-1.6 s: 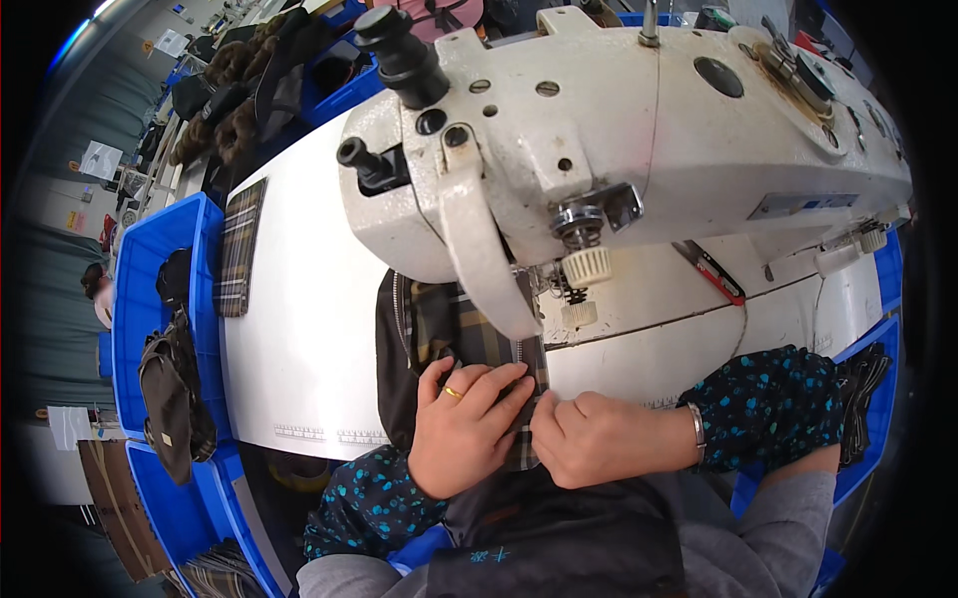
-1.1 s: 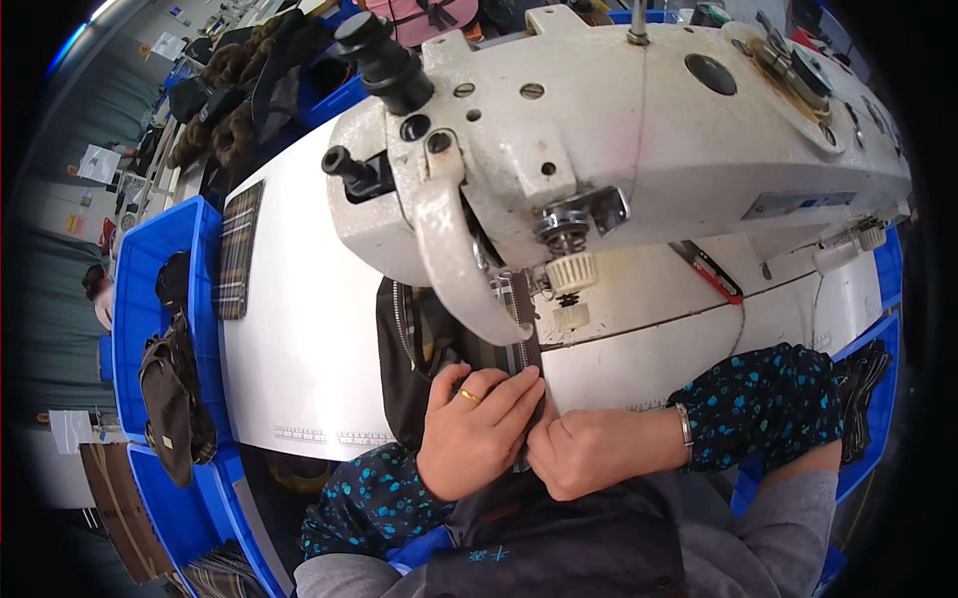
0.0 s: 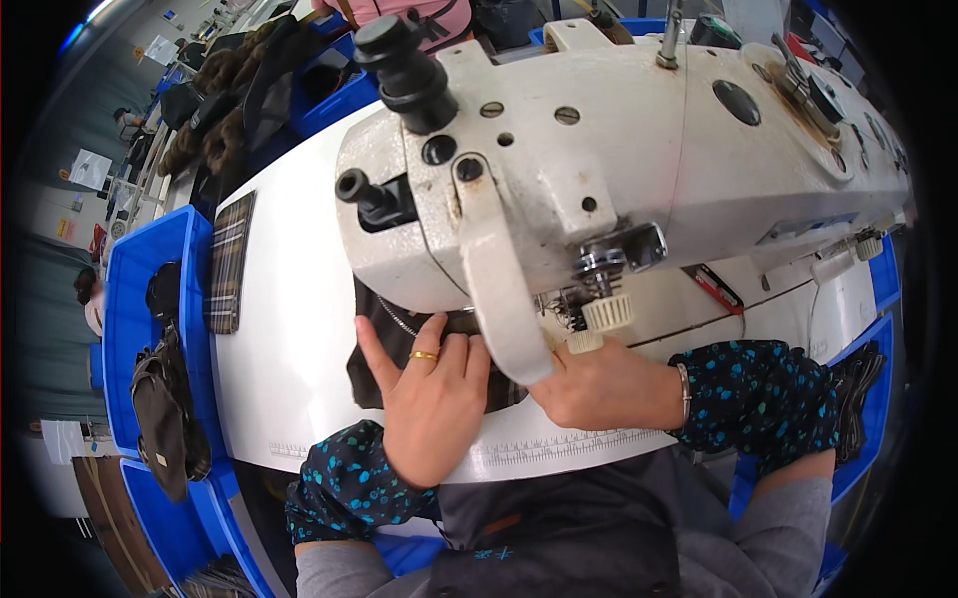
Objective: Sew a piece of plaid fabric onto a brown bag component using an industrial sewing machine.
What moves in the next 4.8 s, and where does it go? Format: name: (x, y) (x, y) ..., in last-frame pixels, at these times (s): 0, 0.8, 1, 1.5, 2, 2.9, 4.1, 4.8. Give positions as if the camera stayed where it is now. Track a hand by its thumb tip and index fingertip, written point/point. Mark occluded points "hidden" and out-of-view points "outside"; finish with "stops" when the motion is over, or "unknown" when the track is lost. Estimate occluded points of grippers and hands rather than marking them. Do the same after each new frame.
brown bag piece with plaid fabric: (427, 336) (454, 367) (455, 346) (446, 358) (437, 350) (415, 311) (416, 312) (392, 325)
left hand: (467, 362)/(474, 340) (407, 357)/(430, 335) (478, 398)/(510, 366) (498, 411)/(523, 376) (510, 405)/(540, 369) (495, 344)/(511, 317) (492, 348)/(510, 319) (504, 361)/(506, 317)
right hand: (551, 384)/(561, 380) (550, 381)/(545, 354) (554, 390)/(548, 359) (557, 430)/(549, 396) (560, 436)/(558, 407) (556, 371)/(528, 333) (546, 371)/(518, 341) (542, 365)/(532, 348)

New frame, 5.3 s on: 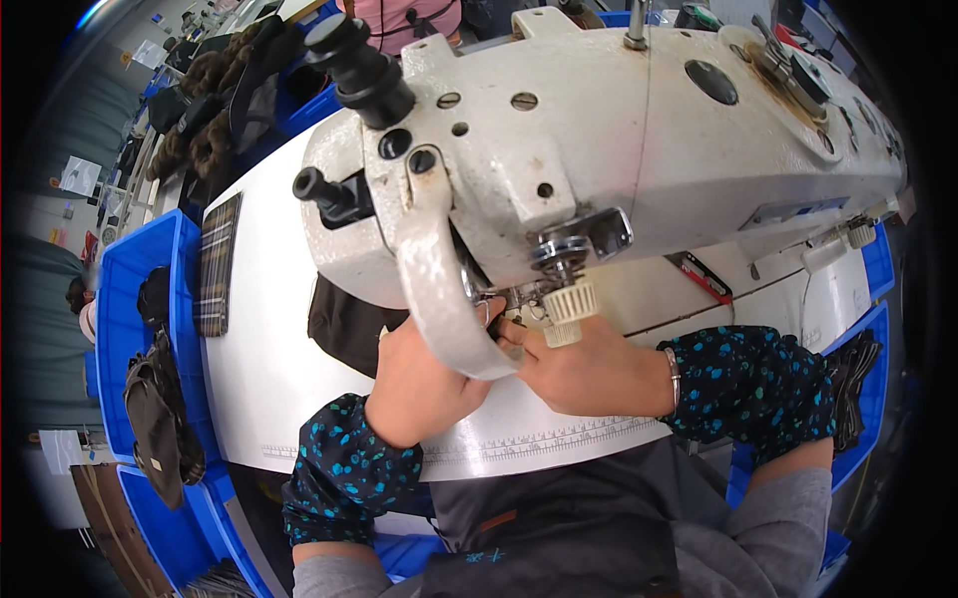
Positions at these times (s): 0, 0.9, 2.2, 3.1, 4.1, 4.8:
brown bag piece with plaid fabric: (374, 329) (392, 327) (382, 330) (395, 330) stops
left hand: (480, 349)/(487, 311) (471, 364)/(488, 321) (447, 366)/(471, 306) (487, 360)/(492, 342) (494, 359)/(506, 325) (476, 358)/(498, 324)
right hand: (529, 369)/(520, 357) (517, 396)/(511, 352) (531, 367)/(540, 362) (543, 386)/(553, 378) (542, 382)/(543, 367) (541, 378)/(541, 363)

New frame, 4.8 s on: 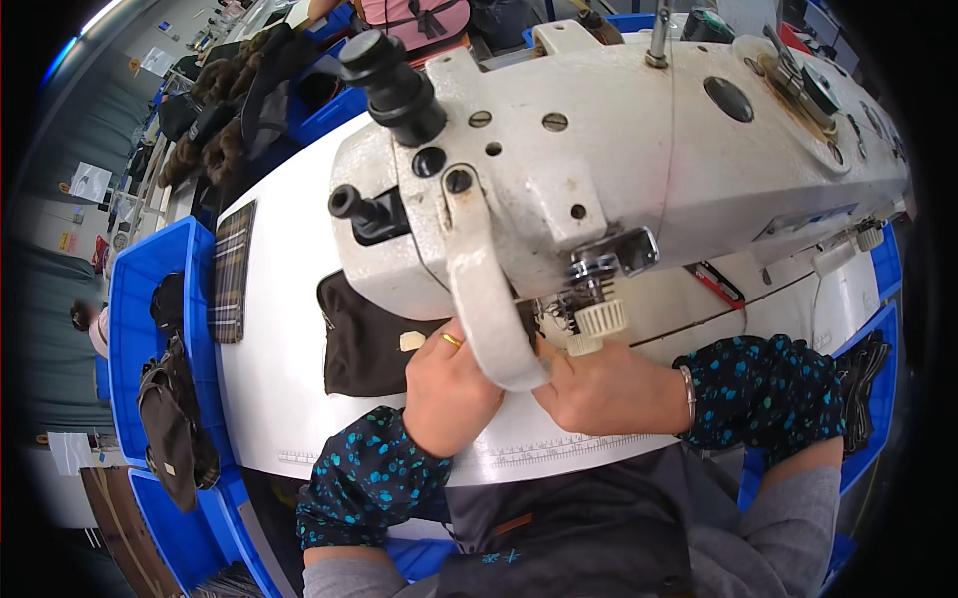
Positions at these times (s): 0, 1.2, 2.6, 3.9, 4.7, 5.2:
brown bag piece with plaid fabric: (412, 336) (401, 325) (398, 317) (459, 418) stops
left hand: (494, 365)/(516, 331) (490, 340)/(503, 323) (495, 341)/(502, 323) (488, 336)/(506, 318) (495, 328)/(488, 321) (494, 325)/(498, 319)
right hand: (558, 385)/(558, 370) (558, 382)/(532, 350) (559, 383)/(539, 354) (547, 369)/(549, 359) (553, 389)/(553, 374) (540, 412)/(525, 386)

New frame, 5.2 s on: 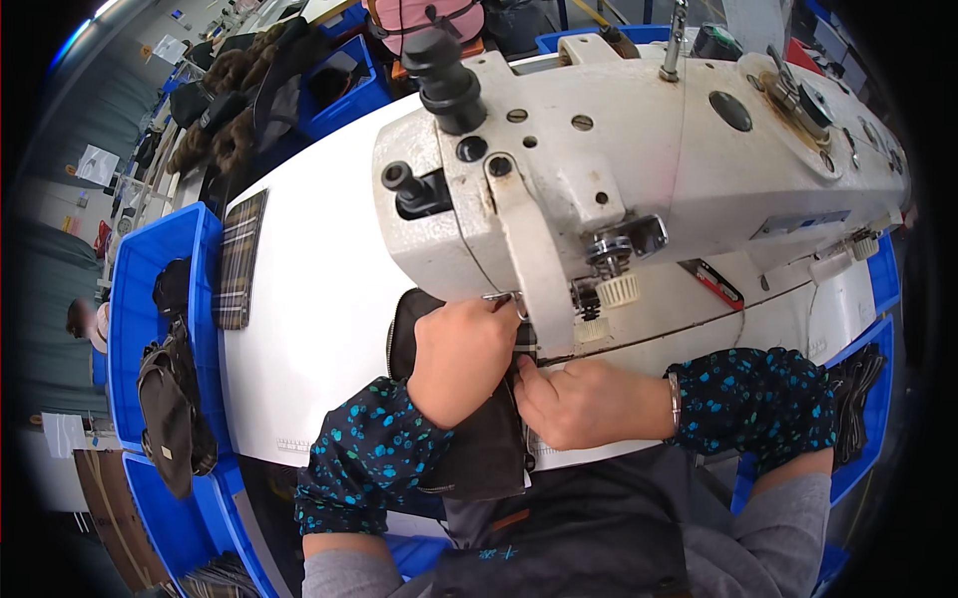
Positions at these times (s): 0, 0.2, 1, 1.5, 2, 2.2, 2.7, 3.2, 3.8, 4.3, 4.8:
brown bag piece with plaid fabric: (464, 407) (467, 405) (477, 401) (475, 397) (474, 397) (472, 384) (469, 365) (470, 362) (471, 359) (467, 345) (457, 317)
left hand: (502, 319)/(506, 314) (514, 328)/(520, 311) (522, 334)/(525, 302) (517, 351)/(522, 313) (529, 356)/(531, 341) (531, 335)/(527, 326) (512, 365)/(522, 330) (508, 450)/(514, 416) (505, 460)/(523, 431) (528, 392)/(535, 346) (504, 332)/(506, 318)
right hand: (542, 406)/(529, 381) (552, 408)/(540, 378) (566, 393)/(549, 364) (559, 376)/(552, 318) (565, 414)/(551, 391) (562, 397)/(557, 373) (557, 425)/(558, 409) (561, 448)/(559, 437) (554, 459)/(557, 438) (560, 450)/(557, 428) (557, 384)/(553, 363)

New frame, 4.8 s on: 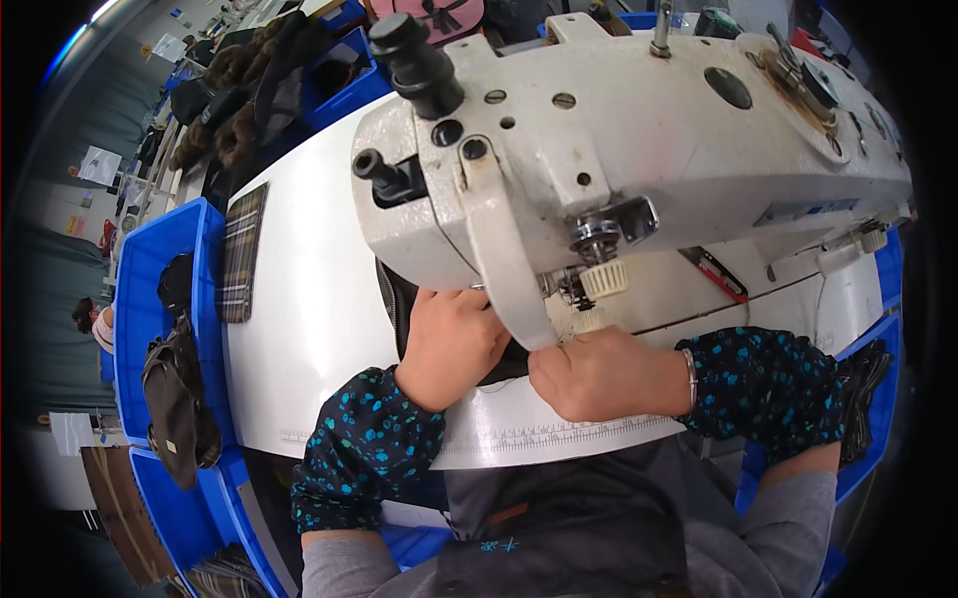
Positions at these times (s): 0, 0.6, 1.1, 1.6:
left hand: (504, 321)/(506, 307) (506, 351)/(523, 336) (502, 353)/(525, 334) (503, 360)/(526, 334)
right hand: (558, 375)/(554, 353) (581, 313)/(590, 297) (561, 337)/(554, 327) (565, 351)/(545, 331)

